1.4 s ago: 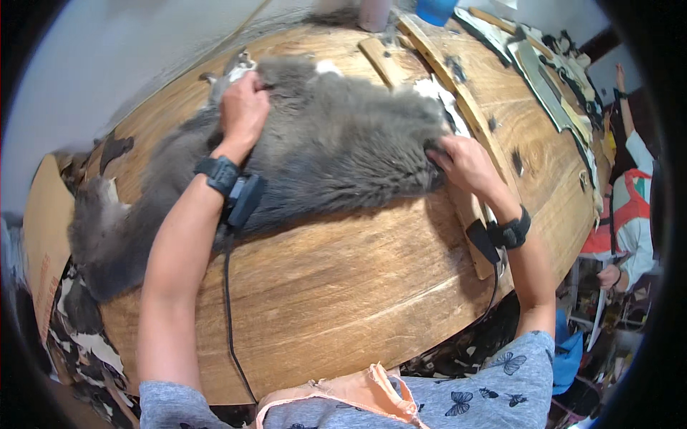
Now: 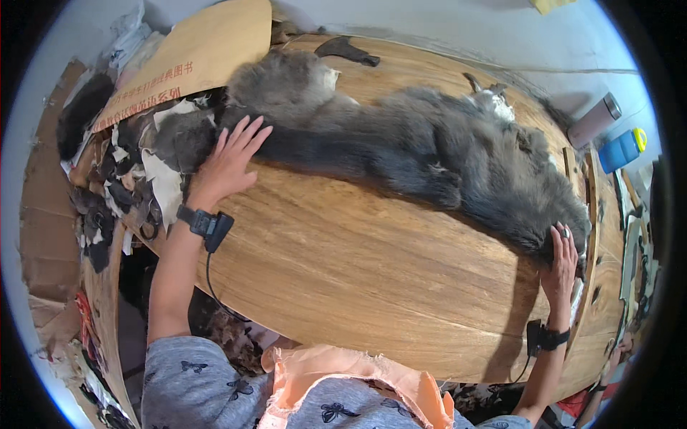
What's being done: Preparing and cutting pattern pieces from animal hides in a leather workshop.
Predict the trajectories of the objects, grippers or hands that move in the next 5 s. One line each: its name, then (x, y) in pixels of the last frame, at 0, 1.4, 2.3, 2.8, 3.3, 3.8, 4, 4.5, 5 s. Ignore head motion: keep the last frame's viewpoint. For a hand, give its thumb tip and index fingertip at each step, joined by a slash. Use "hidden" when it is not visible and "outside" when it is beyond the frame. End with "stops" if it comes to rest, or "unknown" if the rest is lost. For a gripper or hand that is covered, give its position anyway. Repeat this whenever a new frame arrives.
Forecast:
grey fur hide with cream underside: (403, 150) (417, 158) (418, 159) (418, 159) (418, 159) (418, 159) (418, 159) (413, 171) (398, 139)
left hand: (249, 168)/(268, 127) (287, 142)/(297, 111) (269, 120)/(259, 101) (288, 98)/(280, 82) (274, 86)/(269, 78) (267, 85)/(268, 81) (268, 76)/(267, 72) (292, 86)/(290, 82) (220, 57)/(218, 54)
right hand: (554, 263)/(557, 226) (519, 234)/(528, 205) (437, 186)/(452, 156) (449, 178)/(468, 151) (521, 201)/(541, 190) (512, 188)/(533, 173) (490, 184)/(510, 163) (527, 158)/(531, 153) (572, 168)/(574, 156)

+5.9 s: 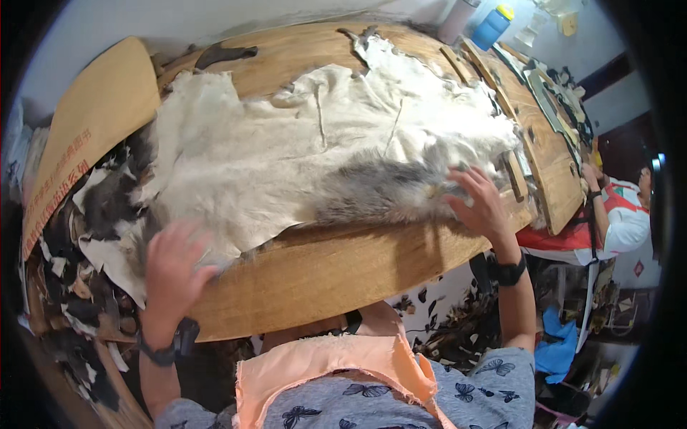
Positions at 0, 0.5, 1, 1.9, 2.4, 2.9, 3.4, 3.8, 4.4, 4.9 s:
grey fur hide with cream underside: (327, 145) (312, 157) (323, 163) stops
brown paper pattern with red print: (91, 123) (91, 123) (91, 123) (91, 123) (91, 123) (91, 123) (91, 123) (83, 124) (128, 3) (322, 117)
left hand: (207, 270)/(202, 239) (216, 309)/(200, 280) (232, 155)/(226, 140) (231, 169)/(214, 138) (235, 154)/(212, 130) (238, 191)/(206, 166) (177, 184)/(165, 177) (88, 149)/(93, 150) (156, 66)/(162, 52) (287, 165)/(302, 149)
right hand: (453, 198)/(455, 180) (440, 218)/(430, 202) (442, 151)/(443, 135) (446, 124)/(453, 105) (435, 131)/(439, 108) (460, 140)/(467, 119) (478, 150)/(492, 138) (495, 143)/(497, 129) (458, 137)/(453, 124) (452, 149)/(441, 145)

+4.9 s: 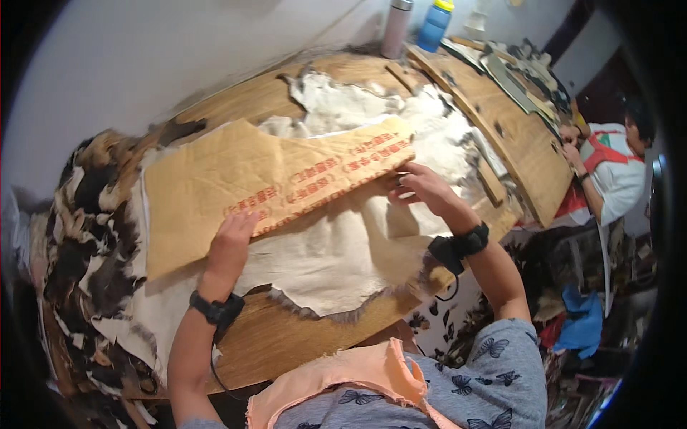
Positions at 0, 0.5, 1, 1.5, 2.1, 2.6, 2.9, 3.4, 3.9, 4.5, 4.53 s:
brown paper pattern with red print: (263, 182) (254, 184) (256, 189) (262, 194) (260, 191) (211, 83) (231, 156) (239, 165) (223, 171) (231, 169) (231, 169)
white woven pattern sheet: hidden hidden (153, 194) (156, 209) hidden hidden hidden hidden hidden hidden hidden
left hand: (245, 231)/(255, 214) (239, 243)/(247, 224) (170, 264)/(174, 272) (175, 276)/(177, 280) (169, 276)/(168, 271) (84, 172)/(86, 163) (146, 228)/(148, 221) (154, 244)/(156, 238) (158, 245)/(160, 236) (145, 188)/(143, 188) (147, 170)/(145, 170)
right hand: (399, 175)/(390, 173) (410, 164)/(404, 163) (439, 171)/(435, 168) (437, 168)/(437, 175) (432, 158)/(438, 171) (414, 47)/(414, 56) (387, 116)/(395, 127) (384, 140)/(399, 144) (243, 185)/(235, 158) (247, 199)/(237, 170) (246, 200)/(236, 170)

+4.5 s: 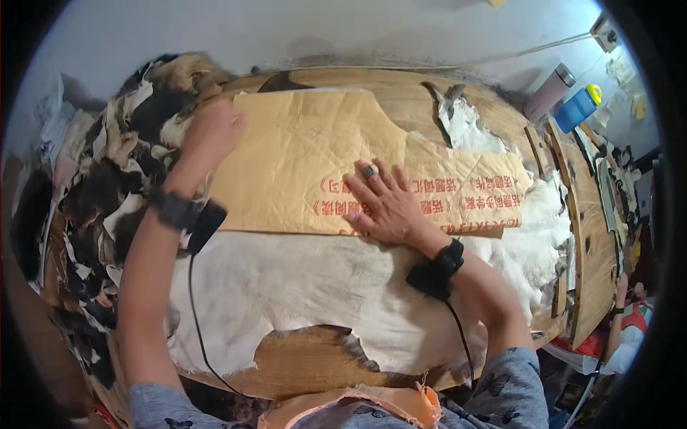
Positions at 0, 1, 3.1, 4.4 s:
brown paper pattern with red print: (349, 169) (443, 187) hidden hidden
white woven pattern sheet: hidden (330, 146) (362, 195) (352, 232)
left hand: (241, 123)/(236, 120) (298, 202)/(312, 185) (287, 382)/(285, 377) (226, 269)/(216, 276)
right hand: (352, 214)/(353, 174) (344, 213)/(346, 179) (431, 173)/(424, 152) (399, 236)/(398, 200)

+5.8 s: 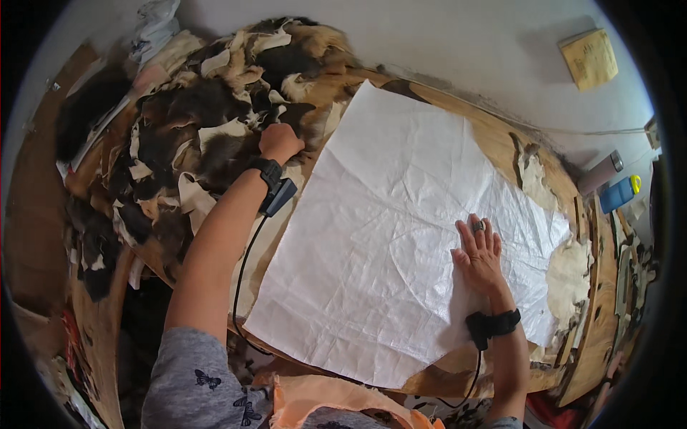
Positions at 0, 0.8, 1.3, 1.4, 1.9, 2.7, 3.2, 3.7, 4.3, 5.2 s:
grey fur hide with cream underside: (566, 279) (566, 279) (566, 279) (566, 279) (566, 279) (566, 279) (566, 279) (547, 275) (541, 274) (548, 257)
broad axe-shaped metal blade: (400, 88) (400, 88) (400, 88) (400, 88) (424, 106) (445, 88) (461, 229) (469, 228) stops
narrower axe-shaped metal blade: (296, 114) (425, 146) (388, 190) stops
left hand: (303, 145)/(291, 144) (364, 176)/(358, 166) (383, 153)/(369, 147) (414, 117)/(401, 117) (421, 108)/(426, 106) (465, 82)/(470, 79) (490, 221)/(489, 216) (504, 304)/(520, 274) unknown
right hand: (457, 252)/(463, 225) (454, 250)/(461, 224) (462, 256)/(464, 228) (464, 257)/(467, 229) (468, 262)/(467, 236) (464, 255)/(466, 230) (524, 299)/(525, 292) (561, 336)/(558, 333) (567, 298)/(566, 303) (565, 278)/(566, 278)

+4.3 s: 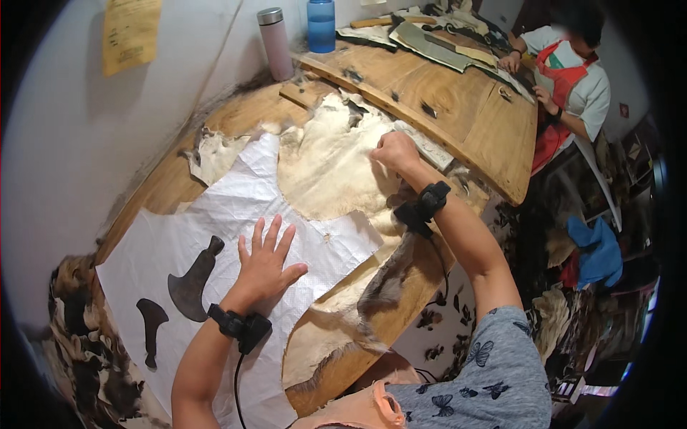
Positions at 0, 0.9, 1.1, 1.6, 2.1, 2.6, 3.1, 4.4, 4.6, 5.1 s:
grey fur hide with cream underside: (338, 166) (291, 177) (291, 177) (291, 177) (291, 177) (291, 177) (169, 330) (151, 295) (141, 313) (180, 368)
cutting knife with white handle: hidden (332, 135) (333, 134) (367, 120) (342, 148) (340, 130) (231, 296) (207, 332) stops
right hand: (372, 152)/(383, 152) (345, 149)/(347, 146) (346, 146)/(346, 138) (361, 120)/(369, 113) (326, 150)/(344, 140) (346, 133)/(349, 126) (239, 292)/(228, 280) (124, 279)/(120, 261) (123, 285)/(118, 267) (138, 284)/(127, 266)

